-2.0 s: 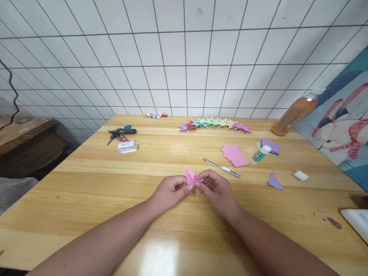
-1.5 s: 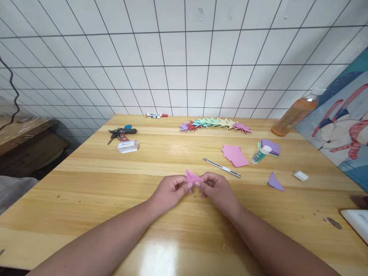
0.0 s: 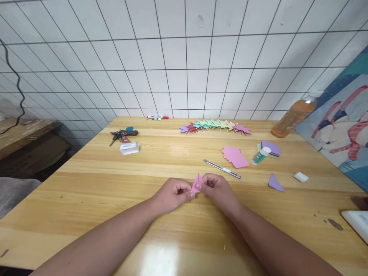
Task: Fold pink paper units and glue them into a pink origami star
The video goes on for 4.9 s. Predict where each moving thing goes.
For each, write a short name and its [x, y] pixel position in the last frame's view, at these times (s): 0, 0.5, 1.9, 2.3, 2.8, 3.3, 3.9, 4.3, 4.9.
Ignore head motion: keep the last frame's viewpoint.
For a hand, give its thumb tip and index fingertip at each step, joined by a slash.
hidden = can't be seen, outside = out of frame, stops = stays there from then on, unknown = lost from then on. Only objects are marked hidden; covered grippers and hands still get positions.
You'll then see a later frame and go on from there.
folded pink origami paper: [197, 185] [197, 191] [193, 181] [194, 177] [196, 181] [195, 188] [191, 183] [192, 182] [192, 180]
left hand: [195, 194]/[194, 201] [194, 197]/[187, 203] [194, 181]/[191, 191] [191, 180]/[189, 188] [193, 181]/[195, 184] [194, 188]/[196, 182] [194, 189]/[193, 180] [190, 189]/[186, 159] [187, 187]/[190, 163]
right hand: [195, 185]/[200, 189] [197, 184]/[201, 187] [196, 187]/[199, 193] [198, 183]/[200, 187] [199, 184]/[196, 184] [202, 188]/[197, 177] [198, 183]/[197, 188] stops

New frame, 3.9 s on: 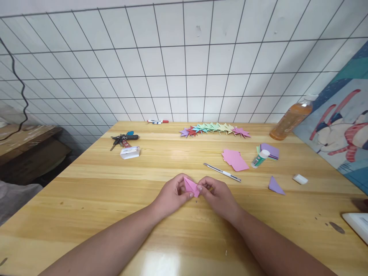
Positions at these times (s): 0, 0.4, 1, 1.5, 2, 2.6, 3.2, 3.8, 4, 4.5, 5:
folded pink origami paper: [191, 187] [192, 186] [193, 184] [194, 186] [195, 191] [196, 195] [195, 194] [197, 190] [195, 187] stops
left hand: [194, 193]/[194, 184] [190, 193]/[187, 163] [188, 191]/[190, 167] [193, 191]/[192, 170] [192, 196]/[202, 188] [194, 196]/[203, 193] [191, 197]/[200, 194] [193, 195]/[199, 189] [193, 190]/[194, 184] [195, 188]/[192, 184] [197, 191]/[195, 188]
right hand: [199, 187]/[198, 192] [198, 185]/[199, 192] [198, 185]/[199, 191] [198, 189]/[196, 188] [197, 191]/[196, 191] [199, 195]/[196, 192] [196, 196]/[195, 194] [202, 194]/[197, 191] [202, 188]/[198, 176] [200, 197]/[195, 177] [197, 194]/[197, 173]

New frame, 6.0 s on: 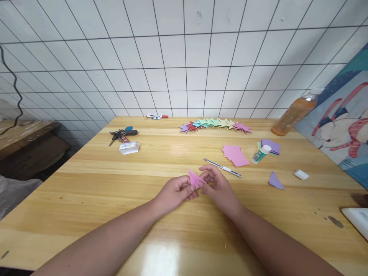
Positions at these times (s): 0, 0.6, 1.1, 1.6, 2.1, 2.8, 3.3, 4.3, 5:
folded pink origami paper: [195, 180] [194, 180] [197, 189] [196, 190] [195, 181] [194, 178] [196, 177] stops
left hand: [198, 186]/[199, 190] [197, 184]/[196, 190] [197, 192]/[192, 203] [198, 195]/[199, 200] [194, 183]/[194, 188] [194, 183]/[195, 188] [197, 184]/[198, 192] [194, 181]/[195, 187] [195, 182]/[196, 188]
right hand: [199, 183]/[200, 171] [197, 185]/[200, 189] [197, 185]/[197, 188] [200, 178]/[202, 183] [205, 176]/[207, 166] [198, 187]/[194, 187] [198, 182]/[200, 186] [194, 181]/[196, 176] [196, 181]/[197, 183]

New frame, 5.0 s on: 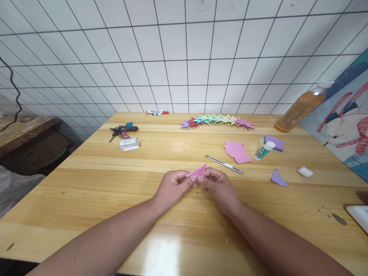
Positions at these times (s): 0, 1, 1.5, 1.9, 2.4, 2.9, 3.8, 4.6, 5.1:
folded pink origami paper: [197, 172] [198, 183] [197, 185] [198, 185] [195, 188] [195, 185] [197, 183] [196, 178] [196, 180]
left hand: [196, 178]/[197, 185] [196, 187]/[196, 192] [195, 180]/[196, 183] [197, 181]/[198, 186] [195, 179]/[195, 186] [193, 178]/[194, 186] [196, 180]/[198, 187] [195, 178]/[195, 186] [195, 181]/[198, 188]
right hand: [197, 177]/[198, 180] [200, 179]/[198, 170] [199, 180]/[199, 179] [198, 178]/[198, 180] [200, 182]/[192, 184] [201, 181]/[194, 176] [199, 176]/[200, 184] [197, 183]/[195, 169] [199, 184]/[192, 175]

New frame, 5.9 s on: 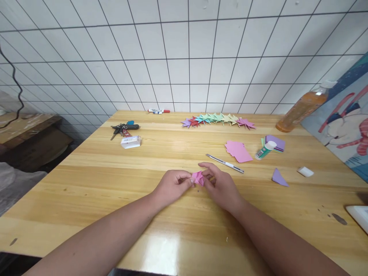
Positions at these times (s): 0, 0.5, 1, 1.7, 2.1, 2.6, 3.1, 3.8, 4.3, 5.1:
folded pink origami paper: [198, 179] [197, 179] [197, 183] [192, 182] [193, 183] [194, 186] [195, 184] [193, 184] stops
left hand: [195, 180]/[196, 187] [194, 178]/[197, 176] [196, 178]/[193, 177] [194, 173]/[195, 175] [195, 174]/[196, 176] [198, 179]/[197, 179] [197, 177]/[196, 172] [195, 177]/[194, 177] [195, 177]/[196, 178] [197, 178]/[197, 171]
right hand: [204, 180]/[199, 166] [205, 178]/[201, 166] [202, 180]/[199, 178] [209, 180]/[195, 177] [203, 180]/[196, 180] [202, 181]/[196, 182] [199, 182]/[202, 164] [201, 182]/[198, 182] [201, 180]/[198, 178] [199, 183]/[197, 185]

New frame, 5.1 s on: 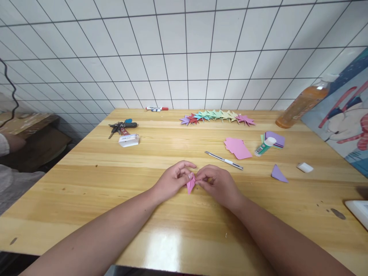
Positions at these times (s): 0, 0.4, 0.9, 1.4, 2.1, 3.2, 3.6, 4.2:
folded pink origami paper: [191, 182] [191, 179] [191, 177] [192, 176] [192, 176] [195, 176] stops
left hand: [195, 175]/[196, 168] [197, 182]/[198, 168] [197, 183]/[197, 169] [198, 182]/[197, 168] [198, 182]/[197, 168] [200, 180]/[199, 180] [200, 178]/[195, 181] [197, 176]/[195, 178]
right hand: [198, 180]/[196, 183] [199, 179]/[195, 180] [198, 180]/[197, 179] [198, 178]/[196, 180] [198, 179]/[194, 174] [197, 177]/[199, 180] [197, 176]/[198, 178] [198, 176]/[197, 176]

